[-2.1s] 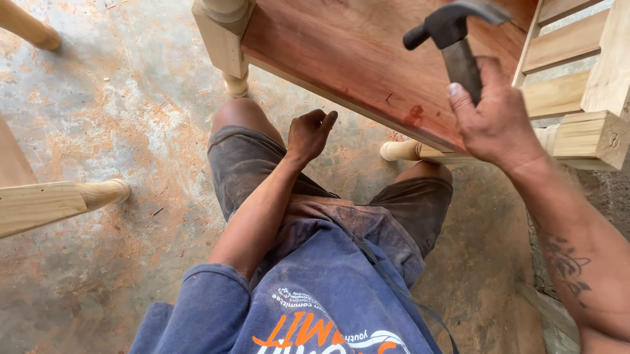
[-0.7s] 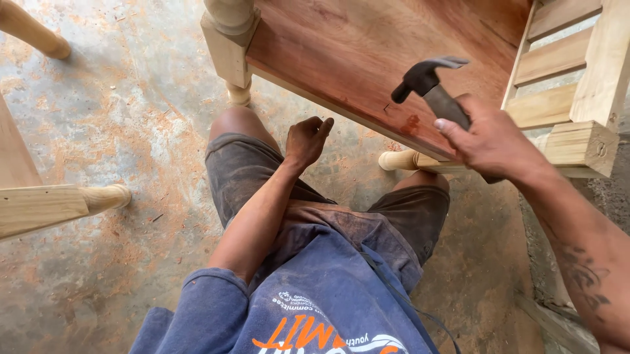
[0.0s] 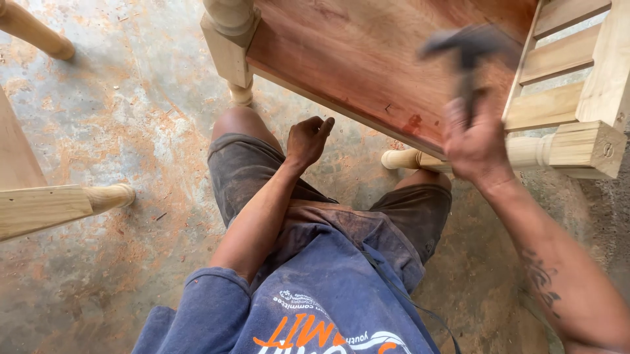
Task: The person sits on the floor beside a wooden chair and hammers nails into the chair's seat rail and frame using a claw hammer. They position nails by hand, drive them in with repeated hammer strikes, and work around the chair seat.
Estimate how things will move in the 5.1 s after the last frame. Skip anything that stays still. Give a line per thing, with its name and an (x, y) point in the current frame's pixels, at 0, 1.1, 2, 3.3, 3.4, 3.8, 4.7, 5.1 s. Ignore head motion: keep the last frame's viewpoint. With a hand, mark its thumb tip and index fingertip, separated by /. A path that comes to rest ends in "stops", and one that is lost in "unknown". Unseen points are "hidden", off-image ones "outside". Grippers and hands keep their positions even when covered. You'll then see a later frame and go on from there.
claw hammer: (469, 71) (493, 93) (512, 113) (416, 123) (418, 127) (427, 137) (375, 194) (374, 200)
bunch of nails: hidden hidden hidden hidden hidden (296, 163) (353, 212) (343, 207)
left hand: (332, 120)/(324, 136) (332, 122)/(324, 137) (334, 123)/(325, 136) (288, 131)/(289, 144) (283, 127)/(286, 137) (293, 144)/(298, 141) (350, 197)/(352, 192) (336, 189)/(337, 183)
right hand: (475, 91)/(479, 93) (445, 129)/(452, 130) (448, 136)/(455, 130) (422, 142)/(436, 125) (411, 146)/(426, 139) (407, 162)/(418, 161) (358, 212)/(360, 212) (358, 214)/(358, 215)

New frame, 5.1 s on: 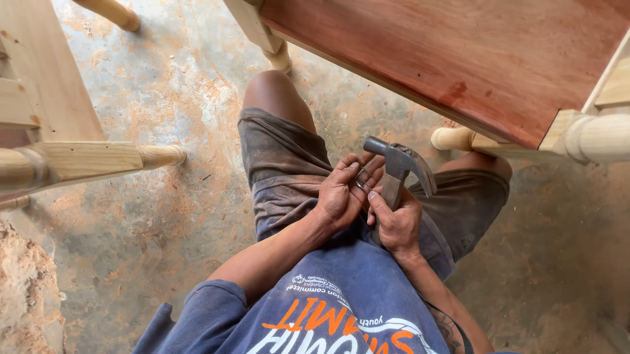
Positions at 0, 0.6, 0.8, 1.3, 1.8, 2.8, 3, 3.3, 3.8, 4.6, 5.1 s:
claw hammer: (394, 179) (380, 165) (377, 168) (392, 142) (386, 141) (356, 8) outside outside outside outside outside
bunch of nails: (360, 184) (347, 177) hidden hidden hidden hidden hidden hidden hidden hidden hidden
left hand: (354, 164)/(357, 158) (334, 154)/(345, 159) (329, 149)/(343, 157) (305, 72)/(305, 69) (285, 4)/(283, 4) (285, 1)/outside (284, 0)/outside (284, 2)/outside (285, 3)/(286, 0) (257, 64)/(280, 68) (250, 66)/(280, 69)
right hand: (372, 192)/(373, 194) (356, 180)/(357, 177) (354, 178)/(357, 177) (364, 158)/(365, 157) (364, 159)/(365, 157) (348, 52)/(356, 44) (321, 22)/outside (312, 18)/outside (311, 18)/outside (310, 4)/outside (310, 2)/outside

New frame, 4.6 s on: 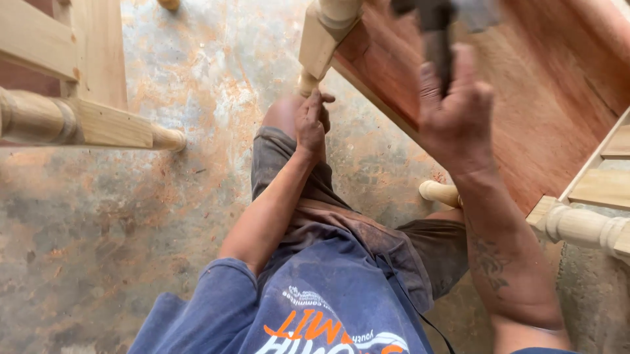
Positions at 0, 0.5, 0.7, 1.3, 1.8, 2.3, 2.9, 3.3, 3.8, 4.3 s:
claw hammer: (438, 35) (461, 37) (402, 53) (467, 51) (401, 63) (443, 19) (440, 9) (439, 1) (407, 34) (437, 3)
left hand: (314, 87)/(331, 96) (305, 87)/(330, 97) (304, 85)/(329, 95) (303, 84)/(330, 96) (301, 83)/(330, 96) (299, 83)/(329, 96) (292, 92)/(323, 105) (289, 92)/(321, 106) (294, 88)/(326, 103) (295, 87)/(326, 101)
right hand: (414, 66)/(428, 56) (415, 65)/(425, 59) (405, 76)/(419, 68) (414, 74)/(432, 56) (408, 77)/(422, 67) (445, 10)/(457, 15) (420, 13)/(432, 24) (419, 27)/(430, 16) (406, 53)/(417, 41) (419, 26)/(440, 11)

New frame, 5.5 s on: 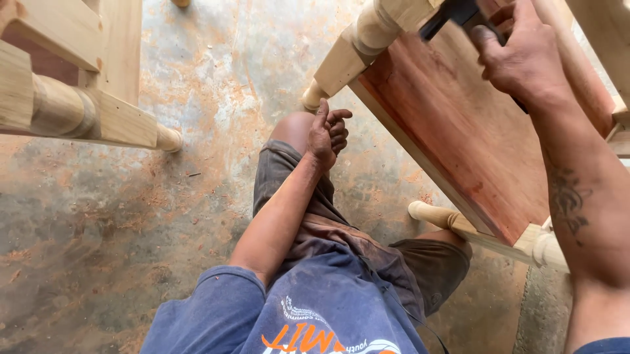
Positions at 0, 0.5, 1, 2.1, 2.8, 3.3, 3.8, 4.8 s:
claw hammer: (474, 25) (452, 33) (444, 45) (422, 79) (435, 86) (431, 85) (440, 85) (420, 94)
right hand: (479, 26)/(487, 27) (444, 40)/(448, 48) (440, 66)/(448, 58) (426, 101)/(442, 67) (427, 108)/(441, 75) (429, 99)/(447, 79) (422, 109)/(441, 96) (422, 105)/(438, 90)

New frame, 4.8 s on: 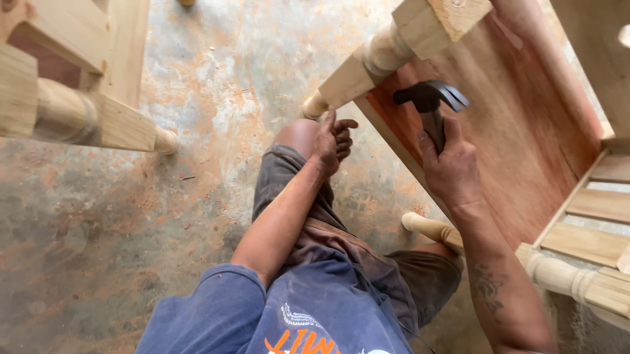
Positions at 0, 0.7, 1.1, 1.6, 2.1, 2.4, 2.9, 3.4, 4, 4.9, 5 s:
claw hammer: (431, 116) (422, 117) (426, 117) (448, 110) (423, 119) (467, 140) (415, 261) (437, 279) (422, 274) (505, 229) (508, 221)
left hand: (328, 105)/(353, 125) (328, 105)/(351, 125) (329, 105)/(353, 126) (325, 105)/(350, 125) (328, 106)/(353, 127) (332, 111)/(356, 130) (416, 242)/(418, 245) (404, 227)/(414, 235) (404, 254)/(405, 250) (430, 215)/(432, 210) (434, 208)/(433, 206)
right hand: (433, 127)/(450, 113) (430, 126)/(449, 115) (422, 133)/(442, 116) (422, 128)/(442, 108) (424, 131)/(444, 113) (439, 159)/(452, 158) (398, 265)/(400, 259) (419, 278)/(420, 275) (409, 276)/(407, 279) (493, 242)/(507, 228) (495, 235)/(510, 220)

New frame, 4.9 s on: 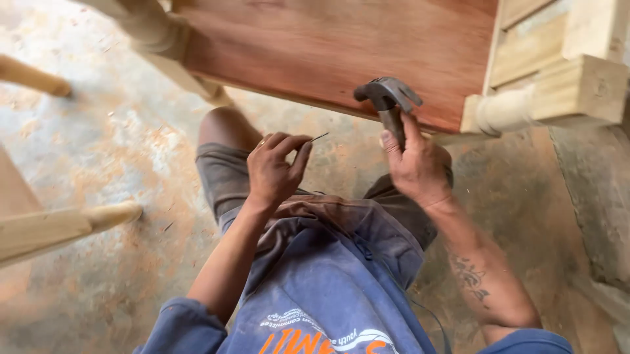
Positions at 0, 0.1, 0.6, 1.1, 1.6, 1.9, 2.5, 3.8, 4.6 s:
claw hammer: (389, 110) (387, 100) (395, 83) (379, 100) (376, 97) (373, 101) (401, 80) (402, 85) (334, 104)
long steel nail: (318, 138) (314, 131) (325, 114) (335, 97) (335, 98) (334, 98) (335, 98) (335, 100) hidden
left hand: (307, 146)/(308, 140) (305, 137)/(305, 136) (320, 114)/(314, 118) (328, 99)/(319, 108) (328, 99)/(320, 108) (328, 99)/(320, 107) (326, 101)/(321, 108) (326, 101)/(321, 108) (203, 79)/(201, 83)
right hand: (381, 132)/(394, 107) (381, 124)/(393, 96) (381, 115)/(389, 87) (375, 122)/(385, 96) (373, 116)/(382, 98) (374, 117)/(382, 93) (385, 110)/(394, 92) (383, 112)/(392, 89) (334, 118)/(345, 108)

